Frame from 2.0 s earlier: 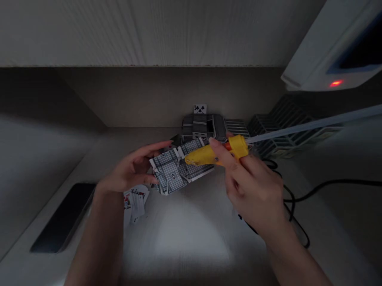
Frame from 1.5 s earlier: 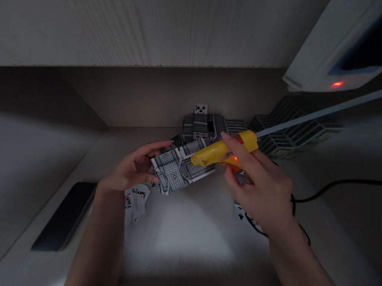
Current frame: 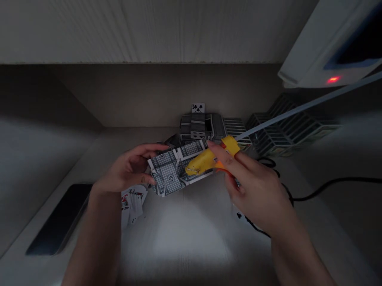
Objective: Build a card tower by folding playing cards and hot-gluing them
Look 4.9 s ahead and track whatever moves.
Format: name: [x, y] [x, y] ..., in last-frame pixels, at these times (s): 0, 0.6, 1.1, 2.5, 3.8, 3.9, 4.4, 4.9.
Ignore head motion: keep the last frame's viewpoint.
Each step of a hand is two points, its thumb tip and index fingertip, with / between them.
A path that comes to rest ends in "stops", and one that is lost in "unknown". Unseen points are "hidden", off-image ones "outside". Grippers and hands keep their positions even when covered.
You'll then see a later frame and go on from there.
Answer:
right hand: [230, 171]/[210, 146] [233, 173]/[210, 147] [226, 171]/[208, 146] [221, 169]/[205, 145] [232, 172]/[206, 149] [233, 172]/[206, 149] [236, 173]/[210, 150] [238, 174]/[212, 150]

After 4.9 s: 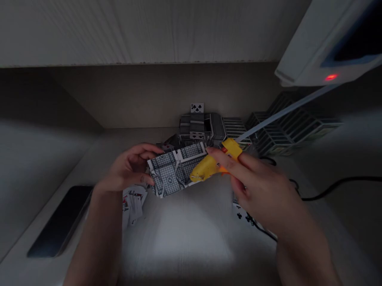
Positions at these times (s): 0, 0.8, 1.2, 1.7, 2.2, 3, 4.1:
yellow hot glue gun: [215, 160] [213, 159] [211, 158] [210, 159] [210, 159] [217, 156] [224, 160]
right hand: [237, 174]/[210, 151] [225, 171]/[209, 146] [222, 171]/[205, 146] [222, 171]/[204, 147] [222, 170]/[205, 147] [227, 168]/[212, 144] [236, 172]/[220, 148]

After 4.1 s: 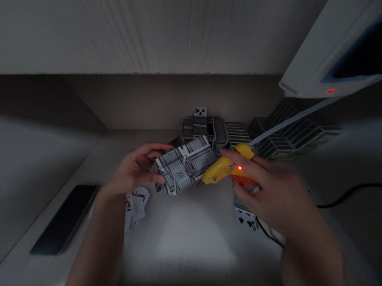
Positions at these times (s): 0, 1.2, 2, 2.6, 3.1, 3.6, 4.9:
yellow hot glue gun: [228, 164] [234, 155] [227, 158] stops
folded playing card tower: [185, 165] [174, 166] [177, 169] stops
left hand: [167, 183]/[172, 150] [170, 156]/[176, 137] [179, 168]/[182, 139] stops
right hand: [239, 176]/[224, 152] [221, 168]/[231, 136] [230, 171]/[222, 142] [232, 169]/[224, 143] [232, 170]/[223, 143] [223, 166]/[223, 141] [231, 168]/[223, 143]

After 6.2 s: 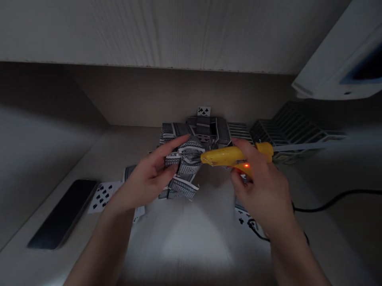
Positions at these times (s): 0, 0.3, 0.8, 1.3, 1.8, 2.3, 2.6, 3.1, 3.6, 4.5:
yellow hot glue gun: [237, 156] [234, 157] [235, 158] [246, 160] [240, 159] [241, 159] [243, 159] [247, 158] [258, 156] [249, 159]
left hand: [184, 165]/[188, 138] [183, 165]/[188, 137] [184, 166]/[189, 138] [187, 168]/[193, 139] stops
right hand: [238, 170]/[230, 143] [238, 170]/[229, 144] [242, 172]/[227, 145] [251, 174]/[235, 146] [249, 172]/[231, 146] [240, 171]/[233, 145] [246, 173]/[234, 145] [250, 173]/[240, 144] [261, 172]/[251, 142] [254, 173]/[241, 144]

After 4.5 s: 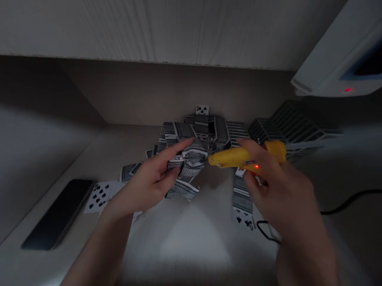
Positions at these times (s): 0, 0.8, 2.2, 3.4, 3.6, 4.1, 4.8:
yellow hot glue gun: [247, 157] [251, 155] [239, 150] [240, 142] [238, 144] [230, 150] [231, 151]
folded playing card tower: [184, 168] [183, 167] [187, 180] [182, 176] stops
left hand: [185, 168]/[192, 141] [185, 167]/[190, 139] [179, 154]/[174, 135] [180, 155]/[169, 128] [176, 152]/[177, 143] [173, 153]/[176, 146] [175, 153]/[178, 145]
right hand: [252, 171]/[238, 143] [253, 168]/[243, 139] [232, 161]/[236, 138] [227, 151]/[246, 131] [221, 155]/[241, 133] [227, 162]/[229, 136] [236, 165]/[229, 138]

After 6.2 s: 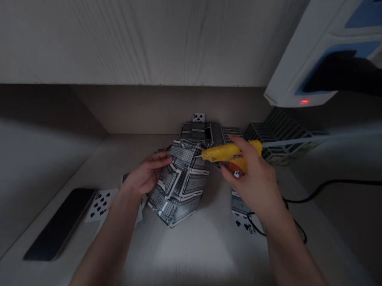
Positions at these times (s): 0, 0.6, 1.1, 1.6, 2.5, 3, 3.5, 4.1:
yellow hot glue gun: [232, 153] [234, 151] [235, 149] [238, 147] [239, 183] [230, 194] stops
folded playing card tower: [179, 183] [179, 183] [180, 183] [179, 183] [174, 182] [179, 198] [189, 214] [188, 213]
left hand: [174, 162]/[177, 154] [174, 162]/[176, 154] [174, 162]/[177, 154] [175, 162]/[177, 154] [159, 165]/[162, 155] [159, 176]/[166, 167] [163, 184]/[174, 176] [166, 197]/[173, 173]
right hand: [226, 164]/[229, 138] [236, 166]/[230, 139] [237, 164]/[232, 137] [238, 163]/[236, 135] [238, 192]/[243, 175] [228, 174]/[230, 163] [212, 187]/[208, 173] [210, 192]/[213, 173]

